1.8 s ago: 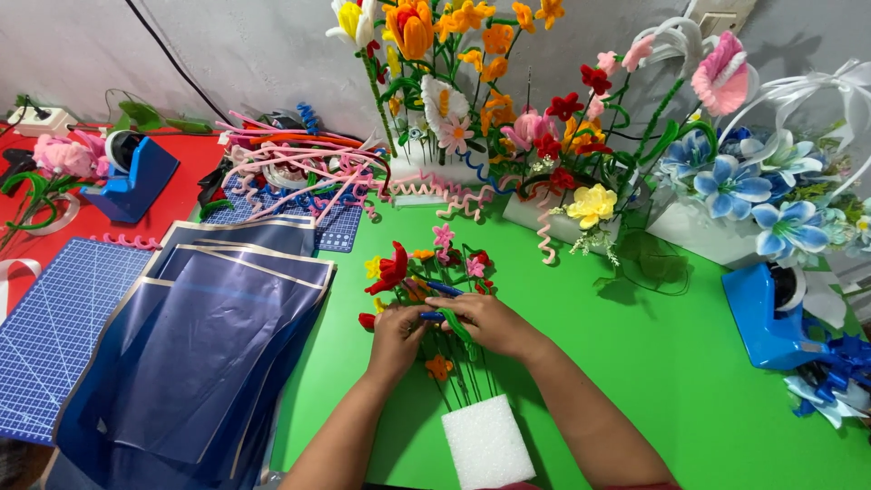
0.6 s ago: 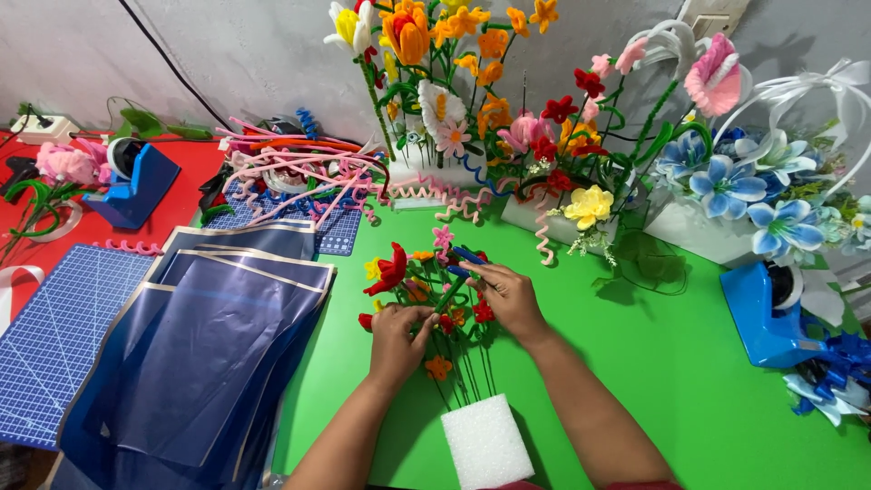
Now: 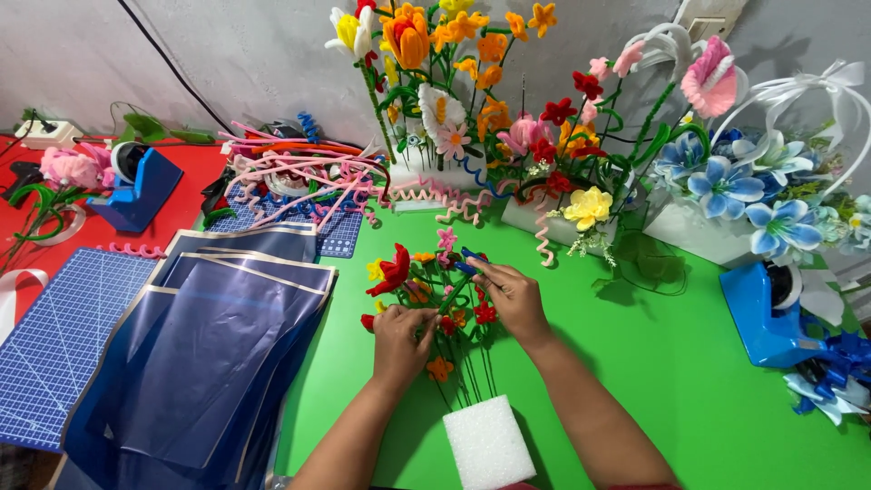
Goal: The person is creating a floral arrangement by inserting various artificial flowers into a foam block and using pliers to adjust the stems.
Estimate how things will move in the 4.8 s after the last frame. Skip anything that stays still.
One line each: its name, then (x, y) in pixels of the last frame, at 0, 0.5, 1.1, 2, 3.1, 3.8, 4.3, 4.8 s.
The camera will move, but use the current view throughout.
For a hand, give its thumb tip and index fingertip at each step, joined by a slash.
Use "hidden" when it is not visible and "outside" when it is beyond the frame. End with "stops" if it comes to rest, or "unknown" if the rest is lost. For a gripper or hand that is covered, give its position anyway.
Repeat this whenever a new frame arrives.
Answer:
white foam block with pipe-cleaner flowers: (489, 444) (489, 444) (489, 444) (489, 444) (478, 443) (450, 361) (451, 344) (439, 342)
blue-handled pliers: (471, 264) (470, 269) (497, 295) (539, 295) (578, 324) stops
left hand: (438, 316)/(435, 317) (436, 314)/(432, 313) (430, 314)/(426, 297) (386, 317)/(380, 314) (460, 450)/(436, 397) (424, 322)/(392, 280) (427, 316)/(427, 295) (421, 317)/(418, 299)
right hand: (475, 280)/(470, 262) (473, 283)/(466, 260) (502, 308)/(495, 287) (533, 308)/(546, 296) (489, 437)/(484, 388) (459, 359)/(460, 322) (464, 342)/(470, 305) (433, 279)/(438, 257)

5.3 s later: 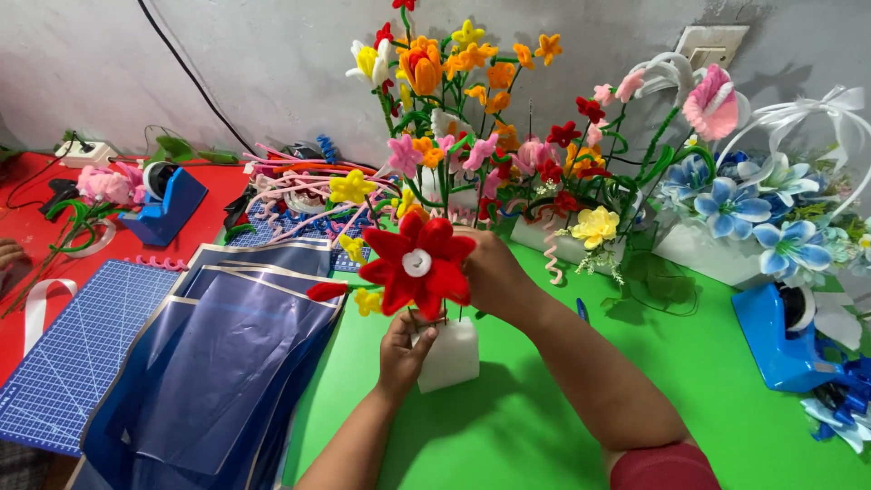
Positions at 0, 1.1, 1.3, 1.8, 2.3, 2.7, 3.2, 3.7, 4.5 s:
white foam block with pipe-cleaner flowers: (448, 354) (450, 356) (450, 355) (441, 346) (434, 346) (430, 348) (427, 343) (423, 326) (421, 312)
left hand: (438, 331)/(430, 320) (439, 332)/(431, 334) (440, 334)/(430, 336) (414, 325)/(406, 335) (411, 318)/(401, 344) (405, 324)/(399, 340) (400, 313)/(399, 327) (402, 310)/(394, 314) (393, 310)/(391, 310)
right hand: (439, 262)/(435, 266) (425, 271)/(445, 274) (427, 277)/(445, 279) (434, 278)/(448, 287) (417, 290)/(430, 274) (401, 282)/(421, 278) (396, 274)/(408, 266) (471, 224)/(470, 220) (452, 181)/(457, 187)

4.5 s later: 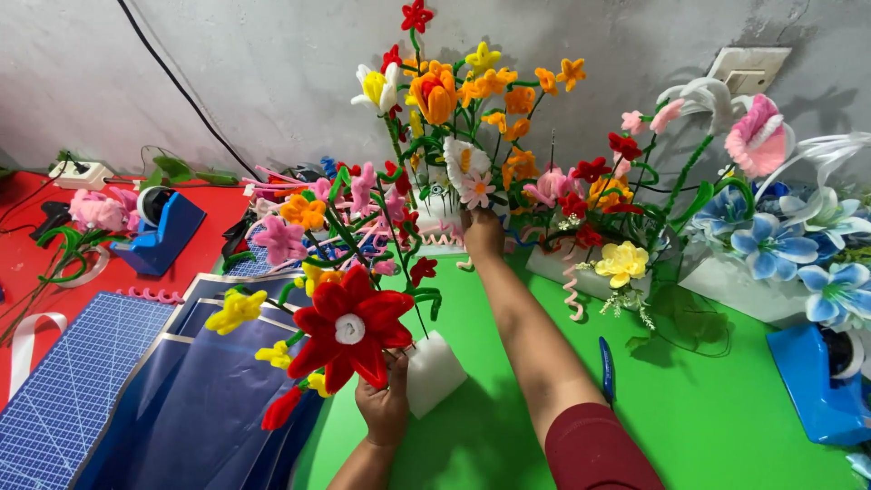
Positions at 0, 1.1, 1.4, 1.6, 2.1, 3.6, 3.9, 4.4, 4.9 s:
white foam block with pipe-cleaner flowers: (433, 373) (437, 374) (437, 377) (436, 380) (438, 383) (443, 397) stops
white pipe-cleaner lily with yellow center: (464, 162) (471, 140) (463, 156) (466, 164) (454, 175) (449, 291) (453, 285) (447, 271) (440, 283)
left hand: (402, 362)/(399, 361) (408, 365)/(398, 353) (408, 367)/(402, 358) (408, 368)/(403, 355) (409, 370)/(405, 352) (422, 367)/(413, 371) (419, 366)/(411, 371) stops
right hand: (463, 210)/(468, 215) (461, 212)/(465, 213) (454, 231)/(460, 236) (452, 242)/(464, 220) (449, 250)/(445, 237) (437, 349)/(443, 346) (437, 348)/(442, 340) (445, 346)/(442, 331) (439, 352)/(442, 339)

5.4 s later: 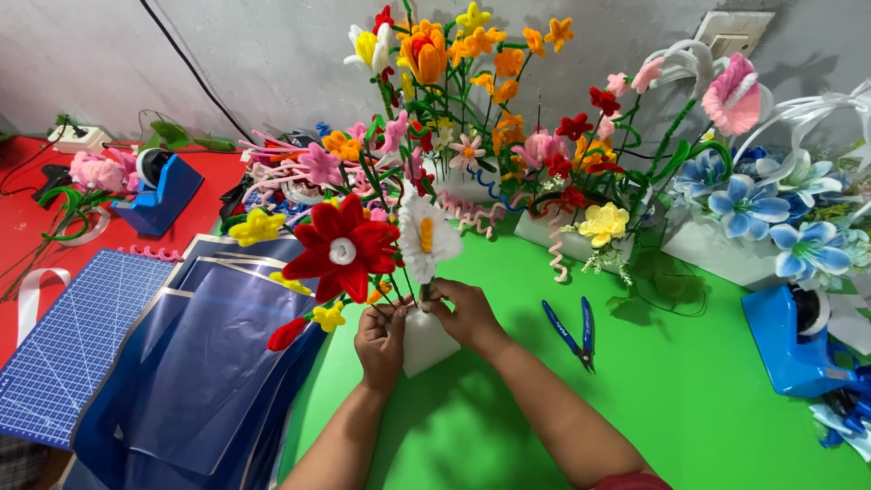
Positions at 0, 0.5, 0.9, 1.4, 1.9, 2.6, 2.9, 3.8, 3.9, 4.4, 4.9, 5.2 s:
white foam block with pipe-cleaner flowers: (427, 342) (426, 340) (427, 341) (424, 331) (420, 329) stops
white pipe-cleaner lily with yellow center: (425, 235) (418, 234) (413, 232) (380, 205) stops
right hand: (422, 302)/(427, 299) (422, 294)/(417, 289) (421, 293)/(417, 291) (444, 261)/(442, 250) (458, 194)/(463, 187) (457, 175)/(461, 187) (459, 169)/(466, 195) (465, 172)/(473, 175) (466, 170)/(474, 172) (470, 171)/(474, 176) (470, 170)/(477, 166) (476, 172)/(477, 160)

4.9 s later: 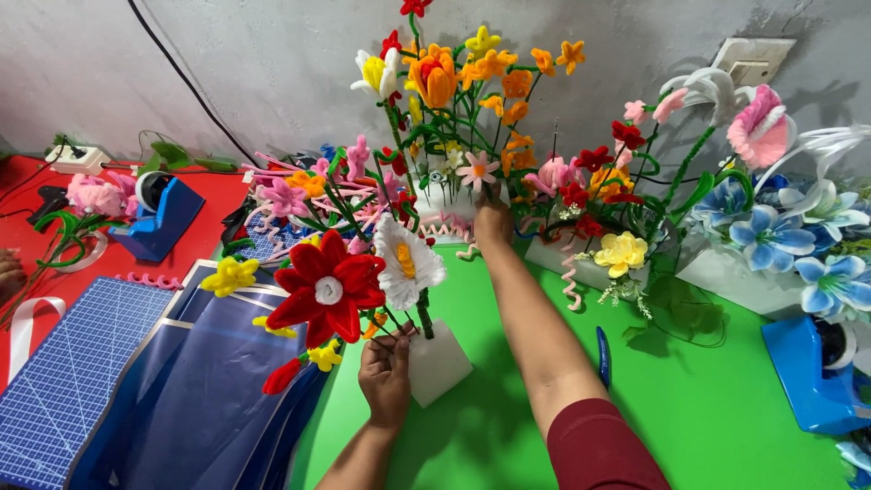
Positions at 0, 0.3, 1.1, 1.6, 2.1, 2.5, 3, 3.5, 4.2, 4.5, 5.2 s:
pale pink pipe-cleaner daisy: (478, 170) (482, 166) (512, 169) (448, 304) (428, 322) (430, 312) (420, 325) (417, 336) (421, 337) (417, 335) (414, 326)
left hand: (404, 342)/(400, 344) (407, 341)/(402, 343) (408, 340)/(403, 342) (414, 340)/(406, 342) (420, 341)/(413, 343) (419, 343)/(414, 343) (416, 343)/(412, 343) (418, 342)/(412, 341) (417, 346)/(414, 348) (417, 345)/(413, 356) (411, 347)/(410, 345)
right hand: (483, 194)/(491, 189) (490, 196)/(491, 183) (488, 228)/(489, 227) (439, 335)/(443, 335) (432, 337)/(426, 335) (435, 339)/(433, 338) (427, 342)/(428, 334) (429, 345)/(427, 333) stops

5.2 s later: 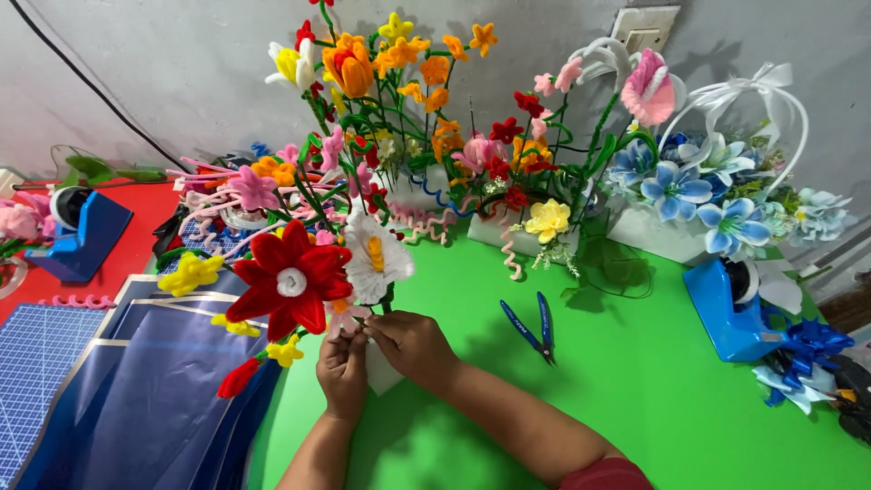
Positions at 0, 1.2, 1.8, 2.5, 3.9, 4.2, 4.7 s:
white foam block with pipe-cleaner flowers: (382, 366) (387, 364) (409, 371) stops
pale pink pipe-cleaner daisy: (344, 313) (345, 317) (360, 333) stops
large pink pipe-cleaner anthurium: (649, 88) (649, 88) (649, 88) (649, 87) (679, 58) (705, 8) (789, 101)
left hand: (358, 338)/(357, 336) (359, 335)/(359, 325) (380, 349)/(382, 342) (376, 341)/(377, 330) (375, 341)/(376, 330) (377, 341)/(378, 331) (384, 344)/(382, 337)
right hand: (371, 330)/(366, 321) (374, 334)/(369, 321) (575, 234)/(579, 227) (574, 219)/(576, 213) (598, 198)/(596, 201) (630, 196)/(623, 187) (557, 244)/(559, 235)

